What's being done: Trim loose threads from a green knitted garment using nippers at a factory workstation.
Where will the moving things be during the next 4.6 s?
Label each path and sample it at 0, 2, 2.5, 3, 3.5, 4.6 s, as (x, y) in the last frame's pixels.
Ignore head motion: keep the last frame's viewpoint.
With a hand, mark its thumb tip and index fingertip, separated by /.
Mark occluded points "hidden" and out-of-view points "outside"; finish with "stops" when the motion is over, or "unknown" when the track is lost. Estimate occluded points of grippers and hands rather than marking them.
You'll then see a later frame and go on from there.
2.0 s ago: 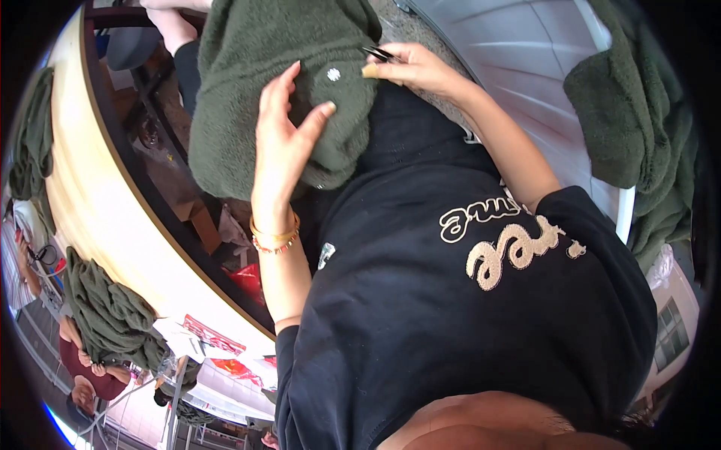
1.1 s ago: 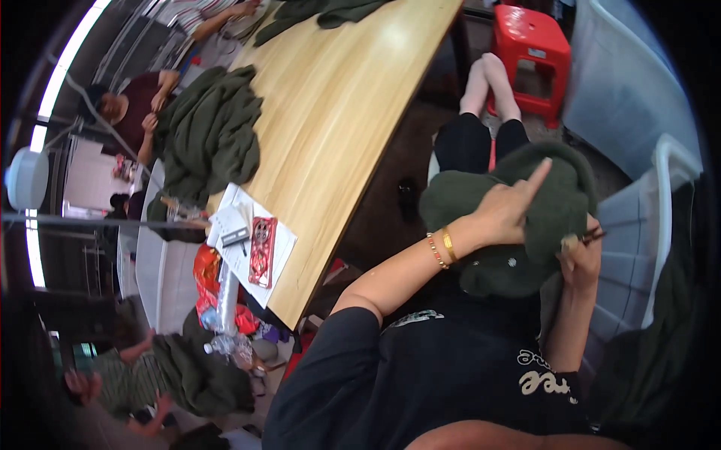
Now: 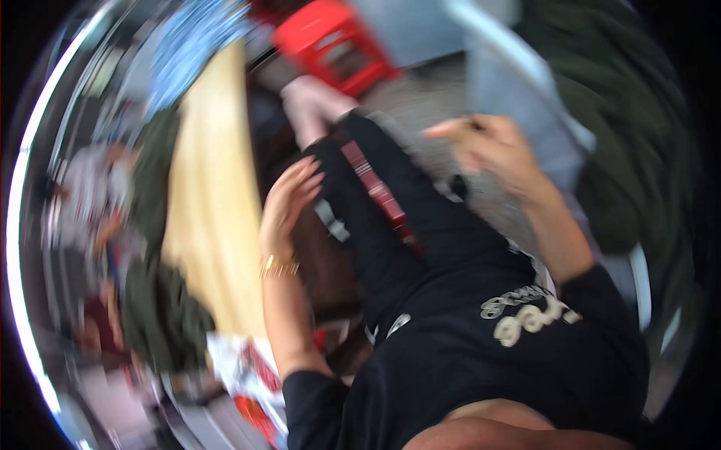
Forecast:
black thread nippers: (473, 124) (341, 156) (382, 200) (480, 196) (506, 157) (491, 165)
green knitted cardigan: (614, 169) (448, 146) (366, 238) (379, 223) (380, 224) (416, 242)
left hand: (304, 169)/(311, 159) (375, 211)/(379, 187) (345, 262)/(351, 250) (336, 241)/(328, 243) (386, 276)/(385, 256) (292, 337)/(286, 338)
right hand: (455, 132)/(432, 129) (306, 198)/(301, 180) (376, 229)/(369, 200) (467, 208)/(467, 197) (493, 168)/(489, 165) (477, 171)/(470, 166)

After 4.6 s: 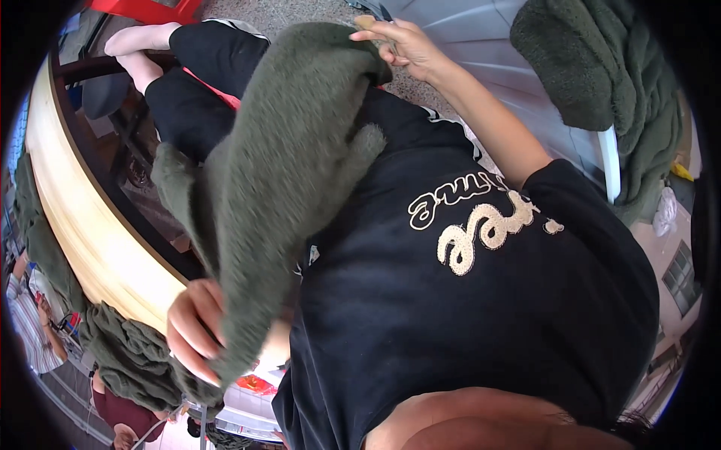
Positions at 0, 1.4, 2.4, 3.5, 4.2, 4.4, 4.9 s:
black thread nippers: (383, 16) (325, 189) (236, 91) hidden hidden hidden (268, 34)
green knitted cardigan: (287, 169) (253, 175) (243, 203) (262, 104) (161, 123) (168, 143) (176, 156)
left hand: (210, 364)/(205, 369) (172, 196)/(158, 188) (214, 248)/(197, 241) (203, 171)/(170, 162) (128, 265)/(104, 251) (131, 283)/(106, 268) (224, 137)/(199, 110)
right hand: (365, 26)/(353, 23) (334, 205)/(330, 200) (229, 108)/(215, 94) unknown

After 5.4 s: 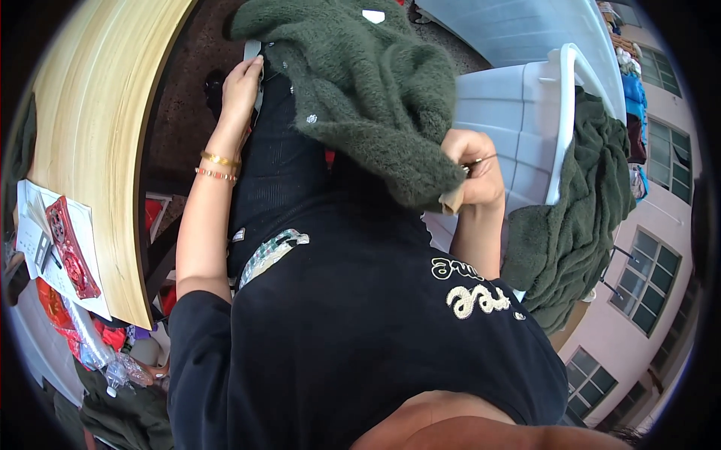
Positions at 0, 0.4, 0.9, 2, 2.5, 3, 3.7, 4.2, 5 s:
black thread nippers: (475, 164) (584, 186) hidden (339, 110) (313, 123) (306, 120) (378, 126) (373, 123) (349, 111)
green knitted cardigan: (366, 96) (414, 100) (356, 86) (309, 91) (305, 91) (305, 85) (336, 81) (318, 75) (326, 73)
left hand: (258, 54)/(263, 57) (257, 55)/(256, 48) (204, 175)/(182, 109) (276, 126)/(264, 124) (279, 134)/(276, 125) (286, 143)/(284, 129) (320, 111)/(321, 101) (311, 106)/(305, 101) (316, 117)/(317, 108)
right hand: (448, 202)/(448, 173) (535, 139)/(527, 142) (546, 4)/outside (343, 119)/(336, 105) (325, 126)/(322, 105) (320, 132)/(320, 107) (378, 135)/(378, 114) (373, 132)/(372, 110) (358, 126)/(360, 108)

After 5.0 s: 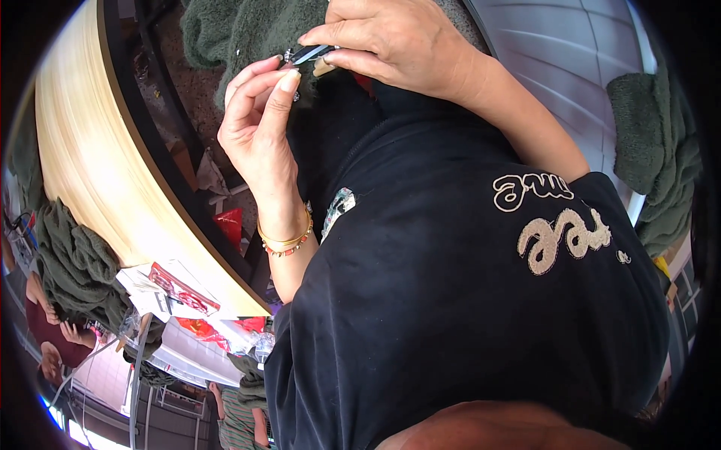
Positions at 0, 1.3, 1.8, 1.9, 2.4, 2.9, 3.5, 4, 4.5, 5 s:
black thread nippers: (313, 53) (432, 20) (428, 4) (428, 5) (417, 9) outside (362, 1) (363, 2) (367, 11) outside
green knitted cardigan: (265, 34) outside outside outside outside outside outside outside outside outside
left hand: (293, 78)/(286, 69) (321, 17)/outside (320, 25)/outside (342, 30)/outside (347, 23)/outside (339, 25)/(336, 2) (330, 18)/(327, 6) (334, 17)/(331, 4) unknown
right hand: (337, 60)/(325, 40) (436, 25)/(418, 5) (433, 14)/outside (428, 15)/outside (416, 19)/outside (402, 6)/outside (382, 11)/outside (378, 12)/outside (381, 16)/(368, 5) outside

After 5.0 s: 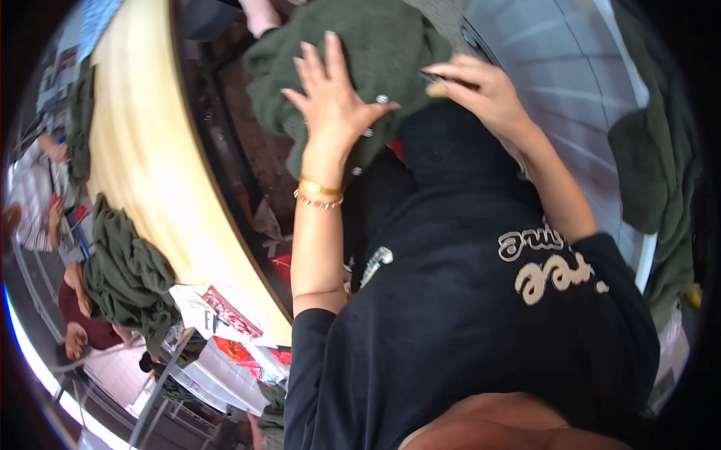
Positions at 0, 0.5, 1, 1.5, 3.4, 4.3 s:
black thread nippers: (446, 80) (473, 69) (474, 79) (476, 89) (334, 182) (570, 33)
green knitted cardigan: (355, 67) (323, 81) (101, 131) (131, 222) stops
green knitted cardigan: (653, 169) (653, 169) (653, 169) (653, 169) (345, 144) (348, 187)
left hand: (386, 109)/(328, 41) (250, 93)/(251, 65) unknown
right hand: (443, 87)/(428, 72) (470, 77)/(462, 63) (454, 89)/(445, 78) (475, 114)/(467, 103) (324, 236)/(309, 173) (556, 22)/outside

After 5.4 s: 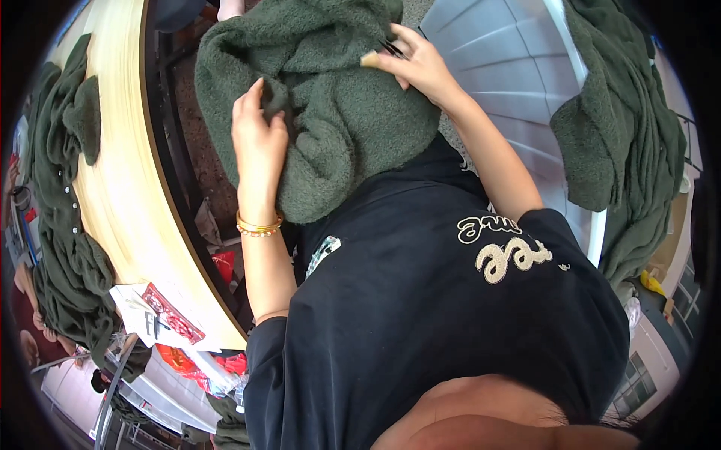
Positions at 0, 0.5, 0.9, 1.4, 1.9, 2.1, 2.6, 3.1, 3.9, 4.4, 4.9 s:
black thread nippers: (391, 49) hidden hidden hidden hidden hidden (332, 87) (352, 83) (380, 78) (364, 95) (337, 108)
green knitted cardigan: (321, 107) (244, 115) (273, 102) (332, 81) (312, 115) (305, 137) (300, 136) (313, 125) (321, 122) (318, 124) (312, 132)
left hand: (283, 112)/(263, 84) (90, 219)/(68, 206) (185, 125)/(171, 110) (329, 44)/(319, 34) (233, 160)/(247, 148) (238, 159)/(250, 153) (220, 163)/(219, 154) (281, 131)/(270, 122) (328, 115)/(332, 102) (315, 121)/(313, 117) (300, 123)/(299, 120)

